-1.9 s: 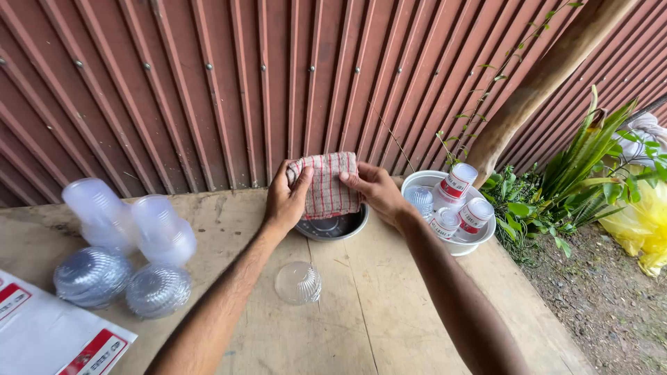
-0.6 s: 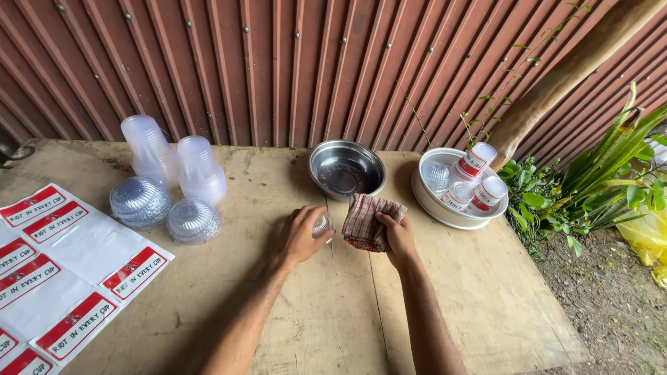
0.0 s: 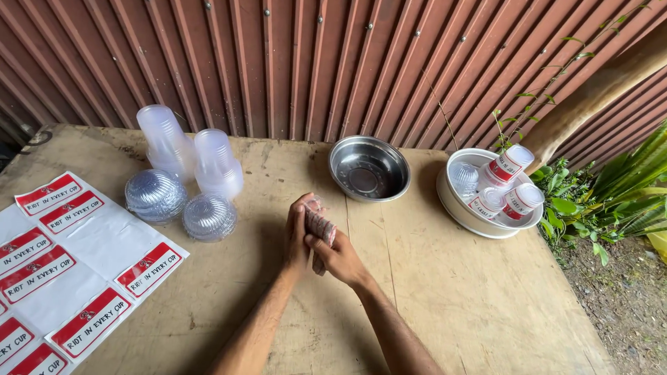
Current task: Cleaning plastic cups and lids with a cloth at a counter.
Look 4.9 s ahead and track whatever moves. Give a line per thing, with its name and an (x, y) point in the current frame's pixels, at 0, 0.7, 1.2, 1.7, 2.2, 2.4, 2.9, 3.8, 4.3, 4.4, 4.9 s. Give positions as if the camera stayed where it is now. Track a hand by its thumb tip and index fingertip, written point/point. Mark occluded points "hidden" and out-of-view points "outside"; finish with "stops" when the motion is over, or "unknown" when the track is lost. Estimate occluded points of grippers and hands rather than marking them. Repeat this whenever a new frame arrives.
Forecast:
red and white checked cloth: (320, 231) (329, 218) (323, 223) (332, 235) (321, 241) (312, 248) (340, 243) (332, 253) (342, 244) (333, 238) (335, 254)
clear plastic dome lid: (312, 215) (310, 225) (306, 222) (320, 231) (310, 224) (306, 224) (323, 239) (322, 246) (322, 237) (314, 228) (326, 246)
left hand: (297, 208)/(310, 195) (306, 203)/(315, 197) (295, 202)/(306, 193) (309, 216)/(322, 201) (303, 200)/(314, 196) (295, 201)/(310, 197) (321, 234)/(329, 206) (317, 228)/(326, 209) (322, 226)/(325, 199) (303, 204)/(314, 197) (318, 223)/(329, 207)
right hand: (306, 237)/(309, 254) (315, 235)/(310, 228) (321, 247)/(299, 218) (328, 241)/(329, 232) (313, 240)/(308, 231) (305, 253)/(297, 232) (343, 232)/(336, 224) (327, 220)/(320, 243) (324, 228)/(328, 244) (319, 245)/(320, 242) (336, 217)/(328, 240)

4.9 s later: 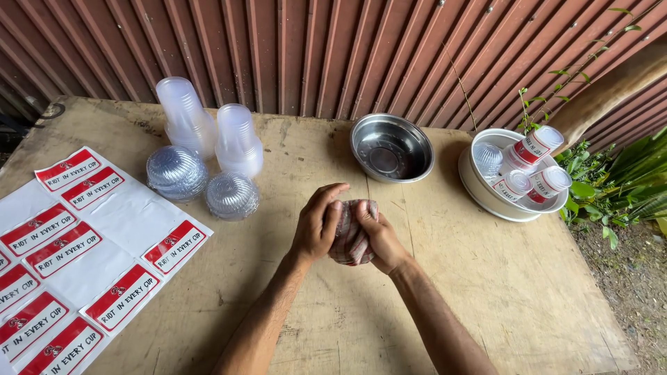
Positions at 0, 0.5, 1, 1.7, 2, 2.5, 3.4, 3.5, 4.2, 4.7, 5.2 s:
red and white checked cloth: (353, 232) (353, 227) (335, 219) (343, 205) (330, 218) (349, 225) (357, 238) (357, 240) (360, 237) (353, 238) (367, 233)
clear plastic dome lid: (345, 224) (345, 221) (325, 208) (327, 211) (325, 205) (334, 217) (323, 233) (324, 229) (328, 228) (327, 221) (343, 226)
left hand: (336, 201)/(348, 184) (338, 209)/(345, 185) (312, 184)/(331, 179) (321, 181)/(341, 190) (311, 182)/(335, 180) (327, 199)/(342, 184) (331, 200)/(322, 208) (325, 193)/(317, 202) (329, 199)/(324, 180) (338, 203)/(338, 198) (348, 222)/(356, 198)
right hand: (355, 195)/(346, 218) (348, 201)/(344, 236) (330, 238)/(315, 227) (338, 220)/(328, 215) (338, 240)/(319, 213) (342, 215)/(339, 209) (331, 230)/(340, 241) (328, 236)/(338, 246) (334, 235)/(346, 244) (326, 245)/(343, 250) (344, 218)/(355, 230)

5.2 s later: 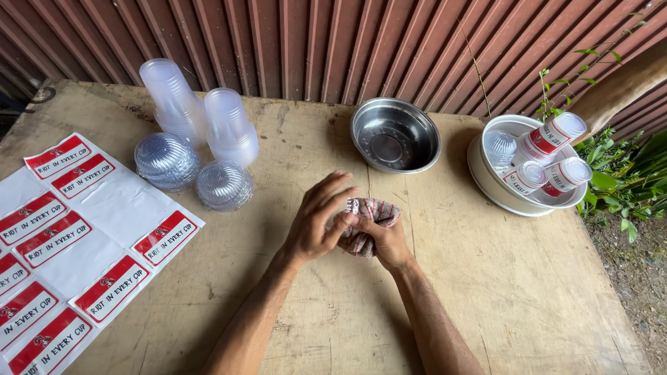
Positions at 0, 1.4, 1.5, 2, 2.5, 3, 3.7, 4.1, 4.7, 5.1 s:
red and white checked cloth: (370, 224) (355, 218) (343, 226) (340, 235) (333, 238) (364, 210) (369, 214) (367, 219) (371, 213) (376, 213)
clear plastic dome lid: (345, 217) (331, 202) (325, 201) (320, 207) (325, 203) (338, 212) (342, 227) (340, 240) (343, 230) (344, 226)
left hand: (350, 213)/(359, 188) (316, 190)/(327, 175) (317, 192)/(327, 176) (318, 192)/(321, 176) (321, 188)/(326, 174) (337, 190)/(343, 179) (349, 201)/(359, 194) (354, 202)/(363, 206) (351, 203)/(360, 200) (349, 208)/(359, 188)
right hand: (347, 208)/(358, 221) (340, 220)/(330, 204) (331, 228)/(322, 213) (327, 237)/(320, 226) (322, 241)/(315, 236) (347, 215)/(344, 208) (355, 212)/(361, 200) (351, 222)/(352, 204) (354, 214)/(362, 199) (352, 216)/(360, 205)

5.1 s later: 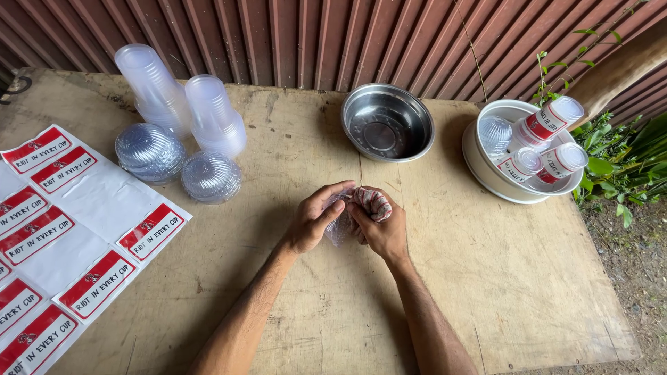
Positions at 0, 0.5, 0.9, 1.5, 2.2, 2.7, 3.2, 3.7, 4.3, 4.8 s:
clear plastic dome lid: (339, 219) (328, 227) (331, 223) (326, 214) (329, 213) (329, 218) (335, 214) (328, 209) (334, 217) (334, 207)
left hand: (342, 201)/(353, 180) (338, 209)/(346, 195) (339, 201)/(346, 195) (333, 188)/(337, 182) (329, 186)/(336, 183) (337, 196)/(345, 195) (339, 201)/(354, 192) (333, 188)/(340, 184) (338, 202)/(349, 193) (333, 187)/(341, 182)
right hand: (346, 209)/(355, 197) (346, 216)/(350, 195) (347, 215)/(353, 200) (353, 207)/(364, 184) (353, 207)/(368, 180) (353, 214)/(362, 182) (352, 219)/(360, 183) (355, 206)/(367, 180) (353, 214)/(362, 181) (355, 205)/(369, 181)

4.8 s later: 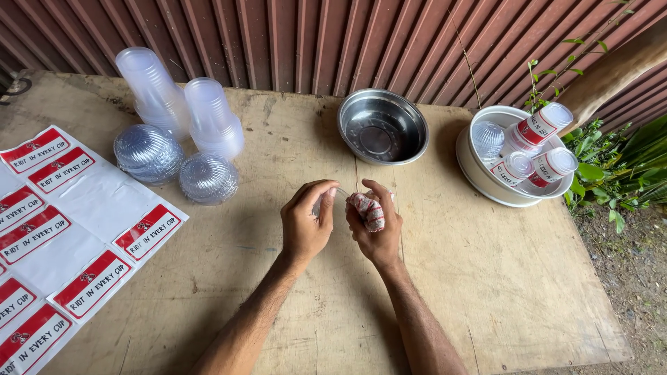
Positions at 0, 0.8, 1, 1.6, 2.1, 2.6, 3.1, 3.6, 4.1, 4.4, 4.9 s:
clear plastic dome lid: (332, 208) (328, 216) (334, 216) (322, 207) (329, 213) (321, 222) (333, 215) (340, 218) (333, 207) (336, 217) (338, 212)
left hand: (331, 189)/(339, 184) (332, 198)/(336, 196) (338, 203)/(341, 199) (320, 185)/(323, 182) (335, 195)/(338, 191) (326, 200)/(328, 196) (336, 200)/(341, 197) (337, 205)/(347, 198) (330, 190)/(338, 185) (335, 206)/(342, 183) (332, 194)/(350, 182)
right hand: (353, 207)/(367, 183) (344, 209)/(351, 199) (346, 212)/(356, 195) (355, 196)/(367, 182) (345, 212)/(353, 216) (347, 215)/(351, 197) (344, 217)/(348, 206) (351, 214)/(351, 203) (344, 212)/(350, 204) (353, 212)/(357, 200) (353, 207)/(361, 195)

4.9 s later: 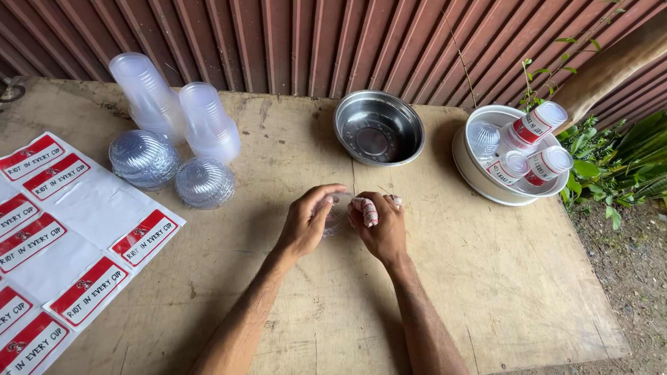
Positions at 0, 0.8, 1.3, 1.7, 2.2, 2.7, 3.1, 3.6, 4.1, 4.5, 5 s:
red and white checked cloth: (367, 210) (331, 220) (351, 228) (336, 225) (341, 212) (339, 231) (358, 227) (365, 197) (378, 196) (356, 193) (366, 197)
clear plastic dome lid: (335, 214) (325, 209) (336, 216) (328, 211) (325, 210) (328, 210) (338, 215) (323, 187) (365, 204) (345, 207) (356, 209)
left hand: (329, 196)/(346, 184) (315, 189)/(329, 179) (340, 209)/(350, 191) (319, 189)/(338, 185) (314, 184)/(334, 179) (321, 186)/(332, 181) (329, 184)/(345, 185) (310, 178)/(318, 175) (368, 217)/(380, 200) (342, 196)/(350, 172) (366, 217)/(365, 225)
right hand: (350, 209)/(358, 197) (336, 239)/(318, 215) (351, 210)/(344, 210) (327, 238)/(327, 241) (344, 230)/(318, 207) (330, 239)/(329, 241) (350, 212)/(350, 210) (370, 194)/(360, 201) (381, 182)/(368, 189) (337, 215)/(335, 185) (362, 198)/(352, 185)

